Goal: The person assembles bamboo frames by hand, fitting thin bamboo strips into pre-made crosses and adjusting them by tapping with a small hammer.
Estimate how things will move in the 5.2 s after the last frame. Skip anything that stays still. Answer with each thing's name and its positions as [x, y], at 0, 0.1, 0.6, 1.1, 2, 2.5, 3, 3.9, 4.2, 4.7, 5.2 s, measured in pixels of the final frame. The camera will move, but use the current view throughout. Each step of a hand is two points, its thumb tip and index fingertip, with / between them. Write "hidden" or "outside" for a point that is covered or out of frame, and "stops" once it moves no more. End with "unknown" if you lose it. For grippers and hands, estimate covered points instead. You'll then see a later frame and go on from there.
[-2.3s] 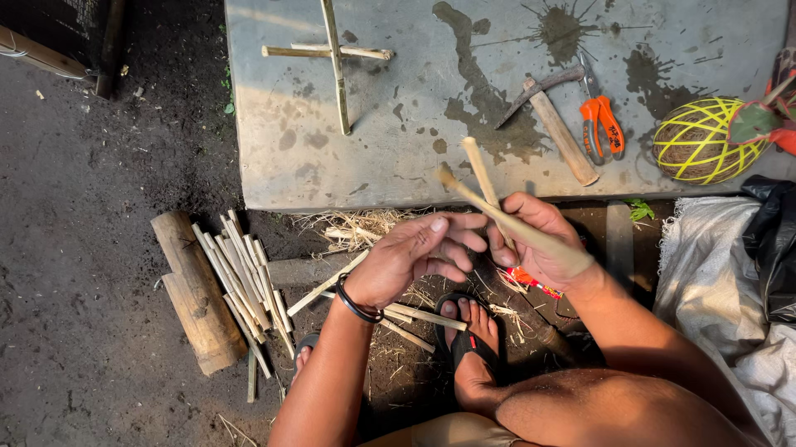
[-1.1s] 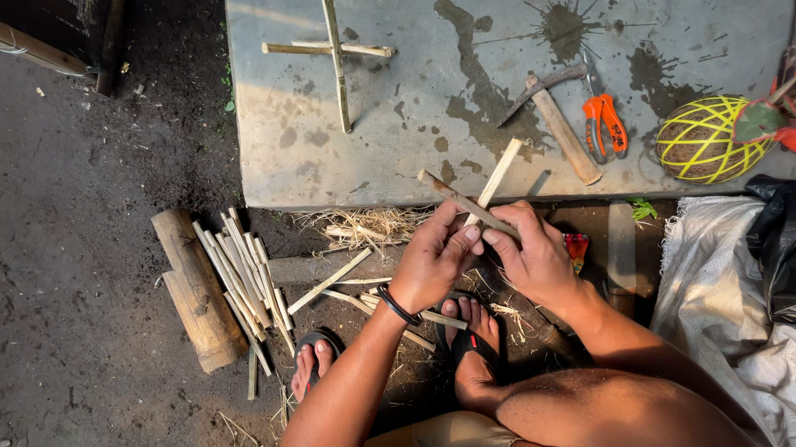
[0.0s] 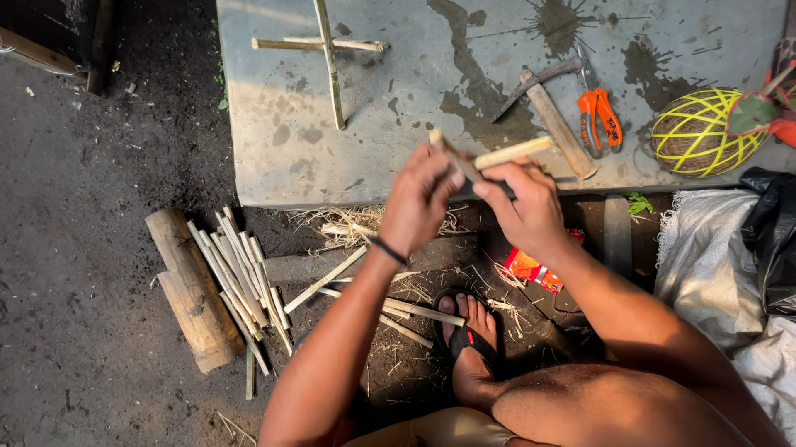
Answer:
bamboo cross: [466, 166] [458, 142] [457, 117] [461, 131] [457, 120] [456, 111] [454, 118] [464, 130] [461, 124] [456, 118] [459, 124]
left hand: [461, 176]/[467, 161] [453, 150]/[458, 133] [461, 130]/[467, 108] [472, 149]/[462, 130] [463, 131]/[457, 121] [460, 122]/[452, 113] [459, 131]/[452, 121] [468, 140]/[459, 135] [465, 136]/[458, 129] [463, 131]/[456, 127] [459, 133]/[454, 116]
right hand: [481, 184]/[487, 174] [473, 159]/[478, 150] [465, 140]/[470, 126] [477, 146]/[476, 128] [464, 153]/[470, 137] [463, 151]/[469, 136] [465, 156]/[471, 145] [478, 182]/[486, 157] [479, 175]/[485, 151] [477, 166]/[480, 149] [476, 187]/[479, 154]

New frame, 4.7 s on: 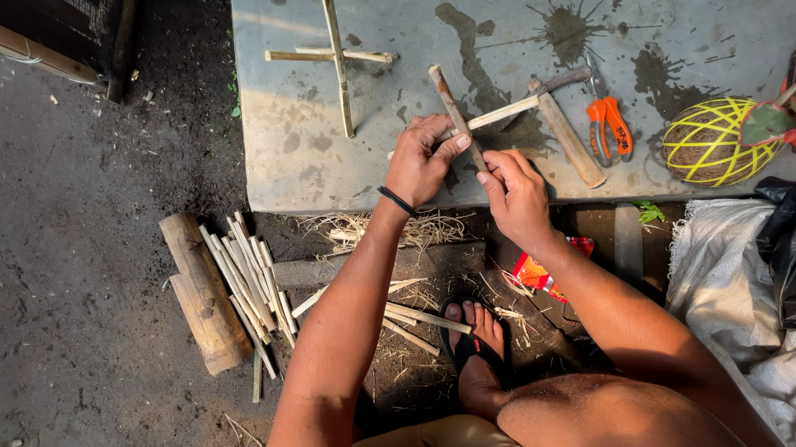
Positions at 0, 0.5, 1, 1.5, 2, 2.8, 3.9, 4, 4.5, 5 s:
bamboo cross: [461, 127] [464, 132] [466, 124] [486, 113] [453, 104] [458, 108] [463, 109] stops
left hand: [468, 139]/[461, 135] [465, 141]/[460, 124] [451, 146]/[451, 130] [478, 142]/[486, 127] [459, 134]/[459, 117] [461, 136]/[468, 122] [466, 138]/[474, 128] stops
right hand: [483, 173]/[486, 157] [482, 195]/[485, 162] [524, 167]/[512, 147] [512, 169]/[508, 156] [505, 175]/[501, 164] [490, 189]/[486, 177] [523, 161]/[516, 143] [528, 158]/[527, 135] [520, 153]/[521, 132] [519, 153]/[518, 132]

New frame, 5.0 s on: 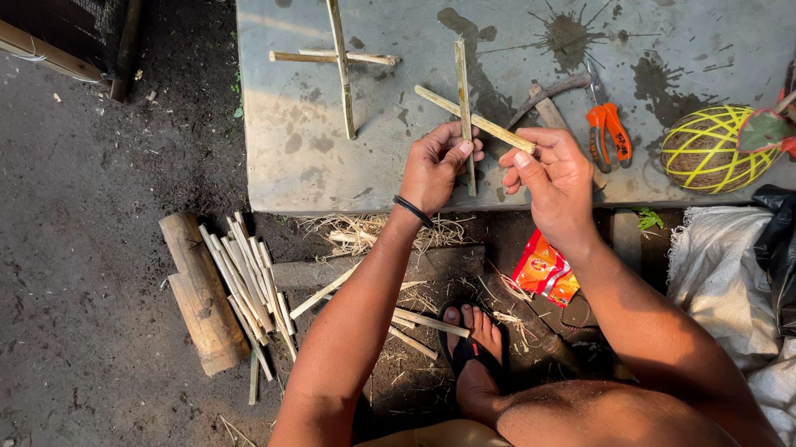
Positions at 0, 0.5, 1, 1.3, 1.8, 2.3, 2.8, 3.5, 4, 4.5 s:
bamboo cross: [466, 115] [465, 115] [466, 115] [470, 116] [480, 122] [476, 139] [476, 141] [473, 148] [493, 186] [476, 180]
left hand: [468, 143]/[476, 134] [467, 143]/[474, 133] [468, 143]/[474, 134] [469, 143]/[476, 131] [482, 147]/[489, 138] [462, 153]/[465, 143] [457, 139]/[452, 126] [441, 130]/[476, 123] [501, 172]/[504, 180] [473, 150]/[502, 161]
right hand: [520, 156]/[519, 135] [520, 156]/[520, 136] [520, 158]/[520, 137] [519, 159]/[520, 138] [520, 160]/[522, 139] [511, 177]/[499, 159] [492, 187]/[495, 179] [480, 220]/[482, 216] [537, 166]/[519, 135] [530, 173]/[518, 157]

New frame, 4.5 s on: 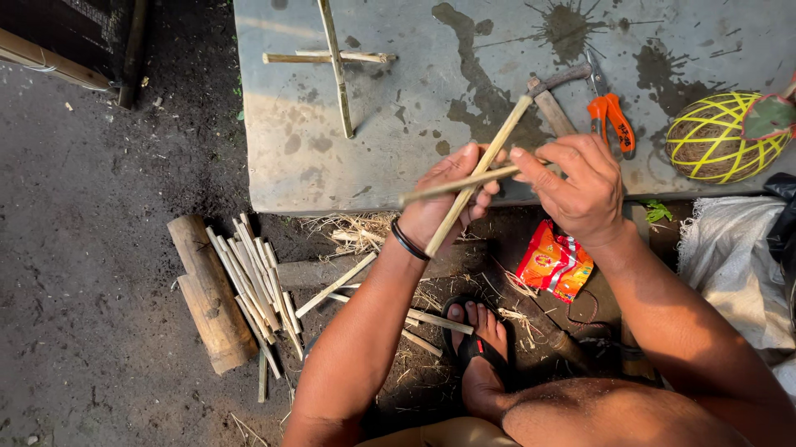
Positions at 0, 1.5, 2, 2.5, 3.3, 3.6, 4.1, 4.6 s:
bamboo cross: [474, 180] [467, 151] [465, 147] [458, 140] [456, 113] [445, 116] [498, 190] [530, 240]
left hand: [470, 150]/[500, 160] [456, 156]/[467, 155] [453, 153]/[464, 148] [449, 176]/[441, 148] [458, 131]/[454, 106] [454, 125]/[450, 108] [497, 201]/[505, 176] [507, 269]/[510, 244]
right hand: [530, 171]/[515, 156] [499, 172]/[499, 151] [500, 162]/[495, 141] [488, 168]/[488, 147] [456, 186]/[467, 171] [479, 172]/[478, 155] [506, 174]/[507, 158] [503, 278]/[541, 218]

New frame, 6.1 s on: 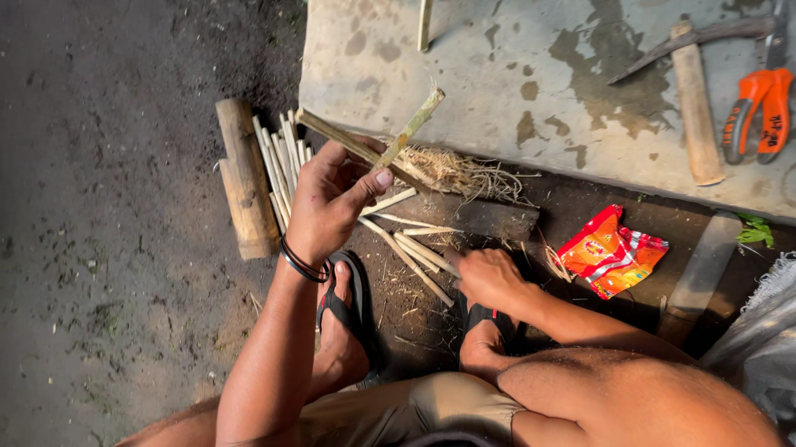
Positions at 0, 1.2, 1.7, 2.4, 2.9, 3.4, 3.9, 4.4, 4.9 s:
bamboo cross: [382, 161] [295, 188] [374, 243] [342, 232] [342, 232] [342, 232] [388, 249] [340, 236] [330, 173]
small hammer with wooden handle: [693, 99] [693, 99] [693, 99] [670, 116] [674, 107] [674, 132] [660, 134] stops
flat bamboo strip: [428, 253] [422, 255] [451, 230] [441, 170] [454, 174] [430, 176] [525, 281] [540, 276] [540, 276]
thin bamboo strip: [413, 253] [413, 253] [413, 253] [413, 253] [413, 253] [413, 253] [413, 253] [413, 253] [451, 251]
left hand: [390, 176]/[384, 153] [347, 182]/[340, 166] [379, 255]/[387, 240] [447, 203]/[459, 210] [448, 203]/[456, 215] [402, 207]/[407, 215] [405, 257]/[408, 241] [355, 245]/[367, 228] [384, 185]/[390, 158]
right hand: [459, 287]/[456, 257] [466, 269]/[459, 268] [490, 256]/[466, 251] [649, 178]/[658, 169] [651, 142]/[668, 113] [661, 165]/[684, 134] [548, 214]/[552, 205] [427, 290]/[423, 262] [503, 240]/[499, 232]

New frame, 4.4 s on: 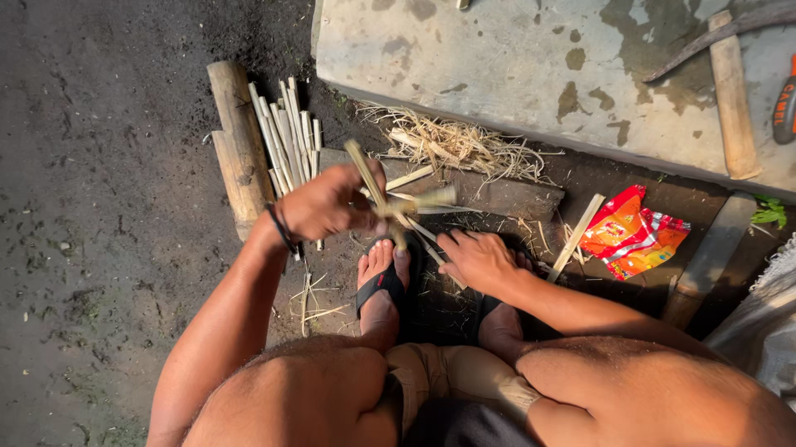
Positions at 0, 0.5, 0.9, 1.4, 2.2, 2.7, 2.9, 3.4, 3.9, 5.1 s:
bamboo cross: [388, 209] [411, 121] [491, 106] [715, 84] outside outside outside outside outside outside
thin bamboo strip: [425, 232] [501, 222] [616, 181] [768, 68] outside outside outside outside outside outside
left hand: [378, 222]/[389, 202] [422, 149]/[426, 116] [480, 134]/[489, 102] [602, 148]/[597, 100] outside [610, 14]/outside [617, 25]/outside [661, 28]/[647, 9] [673, 2]/outside outside
right hand: [445, 267]/[440, 237] [547, 206]/[541, 198] [678, 136]/[654, 137] [675, 4]/outside [588, 64]/[620, 28] [597, 64]/[608, 52] [596, 72]/[603, 57] [599, 71]/[611, 66] [606, 68]/[618, 59] [603, 70]/[599, 62]

